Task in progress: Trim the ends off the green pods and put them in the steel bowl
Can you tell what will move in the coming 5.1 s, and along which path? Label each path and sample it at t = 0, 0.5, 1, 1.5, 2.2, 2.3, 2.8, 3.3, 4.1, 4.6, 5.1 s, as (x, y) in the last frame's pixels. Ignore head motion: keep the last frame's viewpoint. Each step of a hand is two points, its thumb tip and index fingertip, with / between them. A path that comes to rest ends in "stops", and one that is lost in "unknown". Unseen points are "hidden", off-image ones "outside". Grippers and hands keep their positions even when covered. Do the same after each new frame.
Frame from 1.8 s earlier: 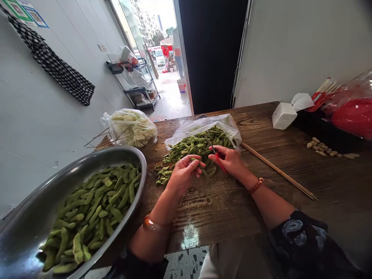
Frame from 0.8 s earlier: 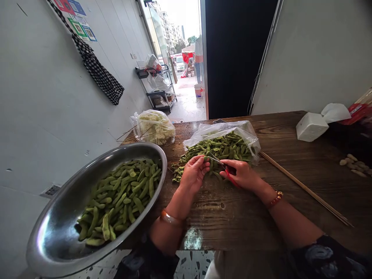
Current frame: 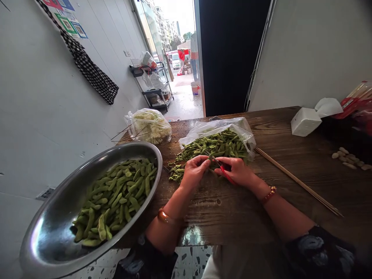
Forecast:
red-handled scissors: (221, 167) (221, 168) (220, 166) (220, 165) (227, 162) (230, 160) (229, 161) (226, 164) (223, 168) stops
green pod: (212, 159) (214, 162) (214, 162) (210, 160) (205, 160) (202, 165) hidden hidden hidden hidden hidden
green pod: hidden hidden hidden hidden hidden (216, 174) (215, 171) (205, 159) (210, 161) stops
left hand: (213, 161)/(212, 160) (216, 164)/(215, 162) (215, 163)/(214, 162) (208, 159)/(204, 158) (206, 157)/(207, 157) (207, 156)/(209, 161) (214, 172)/(216, 173) (213, 161)/(212, 157) (215, 164)/(214, 165) (216, 164)/(216, 165) (214, 164)/(213, 168)
right hand: (215, 171)/(213, 162) (214, 176)/(213, 161) (215, 172)/(214, 164) (214, 172)/(214, 158) (218, 164)/(219, 154) (220, 161)/(221, 151) (221, 160)/(221, 152) (219, 164)/(219, 155) (216, 174)/(214, 162) (216, 175)/(214, 165) (215, 175)/(216, 170)

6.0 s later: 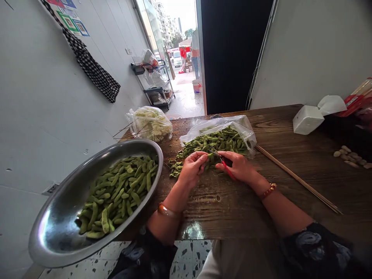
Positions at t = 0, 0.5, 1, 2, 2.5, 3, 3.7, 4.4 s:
red-handled scissors: (223, 162) (223, 164) (232, 156) (230, 156) (230, 155) (221, 165) (219, 164) (224, 160)
green pod: (210, 157) (212, 157) (199, 162) hidden hidden hidden hidden hidden
green pod: hidden hidden hidden (221, 163) (221, 164) (212, 158) stops
left hand: (209, 155)/(208, 156) (210, 156)/(208, 157) (201, 152)/(200, 157) (220, 169)/(217, 169) (223, 166)/(219, 168) (215, 159)/(213, 160) (216, 160)/(213, 163) (209, 156)/(205, 157)
right hand: (216, 166)/(215, 155) (215, 167)/(216, 158) (223, 155)/(223, 149) (222, 159)/(219, 148) (221, 163)/(216, 150) (215, 171)/(213, 158) (216, 170)/(212, 160) (216, 164)/(217, 153)

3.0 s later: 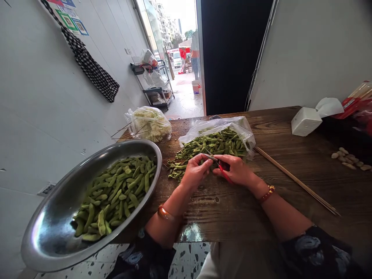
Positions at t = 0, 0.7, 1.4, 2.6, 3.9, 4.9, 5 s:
red-handled scissors: (220, 166) (218, 165) (223, 161) (232, 158) (232, 157) (222, 163) (222, 163)
green pod: (212, 159) (212, 160) (210, 159) (201, 159) hidden hidden hidden
left hand: (214, 160)/(212, 161) (215, 161)/(212, 164) (208, 157)/(204, 158) (202, 152)/(200, 157) (230, 186)/(233, 185) (214, 159)/(212, 159) (213, 158)/(211, 157)
right hand: (214, 172)/(212, 159) (215, 171)/(211, 161) (215, 165)/(216, 154) (223, 156)/(223, 149) (223, 155)/(221, 148) (215, 168)/(214, 156) (215, 168)/(215, 155)

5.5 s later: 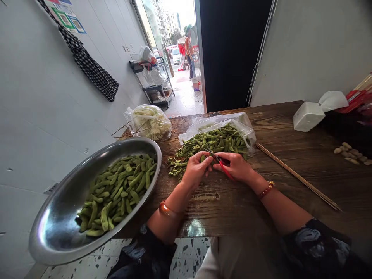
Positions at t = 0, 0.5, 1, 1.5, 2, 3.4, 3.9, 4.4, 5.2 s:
red-handled scissors: (220, 163) (220, 163) (222, 161) (221, 161) (229, 156) (231, 152) (229, 158) (221, 162) (219, 165)
green pod: (212, 157) (212, 158) (208, 155) (209, 155) (204, 156) hidden hidden hidden hidden
green pod: hidden hidden hidden hidden hidden (220, 164) (214, 158) (212, 159) (210, 161)
left hand: (215, 157)/(212, 157) (214, 158)/(212, 159) (206, 153)/(203, 153) (210, 155)/(207, 156) (204, 153)/(201, 155) (219, 160)/(219, 163) (218, 161)/(214, 159) (215, 157)/(214, 157) (214, 158)/(212, 159)
right hand: (214, 167)/(212, 157) (215, 167)/(216, 165) (214, 165)/(215, 154) (214, 165)/(214, 155) (220, 155)/(221, 148) (223, 159)/(217, 148) (220, 159)/(216, 148) (214, 169)/(213, 156) (215, 168)/(216, 166)

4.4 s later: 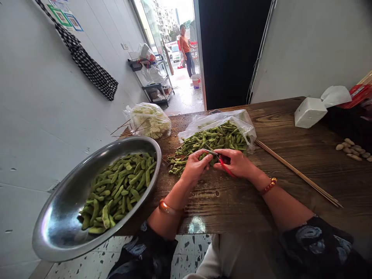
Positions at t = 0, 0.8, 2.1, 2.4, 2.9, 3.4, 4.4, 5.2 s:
red-handled scissors: (220, 160) (219, 162) (223, 159) (226, 156) (226, 155) (222, 157) stops
green pod: (212, 157) (209, 159) (191, 150) hidden hidden hidden hidden hidden
green pod: hidden hidden hidden hidden hidden (200, 154) (210, 156) (205, 153)
left hand: (215, 155)/(214, 155) (213, 155)/(211, 157) (201, 147)/(197, 151) (208, 156)/(206, 157) (201, 156)/(201, 158) (208, 152)/(205, 154) (214, 156)/(212, 159) (207, 152)/(204, 153)
right hand: (214, 166)/(212, 153) (214, 166)/(215, 164) (215, 161)/(215, 154) (218, 156)/(218, 149) (218, 155)/(218, 149) (214, 162)/(215, 151) (214, 166)/(216, 164) (214, 164)/(214, 155)

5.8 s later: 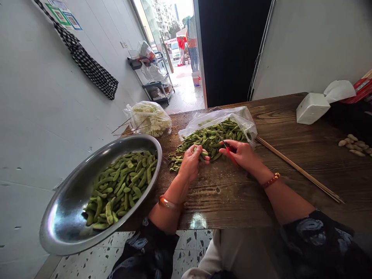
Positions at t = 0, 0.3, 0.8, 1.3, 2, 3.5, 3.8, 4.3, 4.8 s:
red-handled scissors: (228, 151) (228, 150) (229, 150) (229, 151) (220, 158) (225, 153) (227, 154) (226, 156) (224, 157)
green pod: (217, 157) (217, 157) (209, 144) (213, 145) (211, 153) (208, 145) (213, 149) (212, 151) (206, 150)
left hand: (205, 146)/(203, 152) (215, 161)/(214, 159) (207, 150)/(206, 153) (212, 152)/(211, 155) (214, 155)/(216, 155) (203, 148)/(199, 147) (210, 151)/(206, 150) (207, 150)/(204, 151) (203, 146)/(200, 150)
right hand: (219, 151)/(219, 145) (220, 148)/(221, 143) (220, 148)/(220, 142) (219, 150)/(219, 143) (215, 164)/(213, 153) (217, 155)/(218, 145) (217, 157)/(216, 148) (217, 157)/(216, 154) (215, 160)/(215, 160)

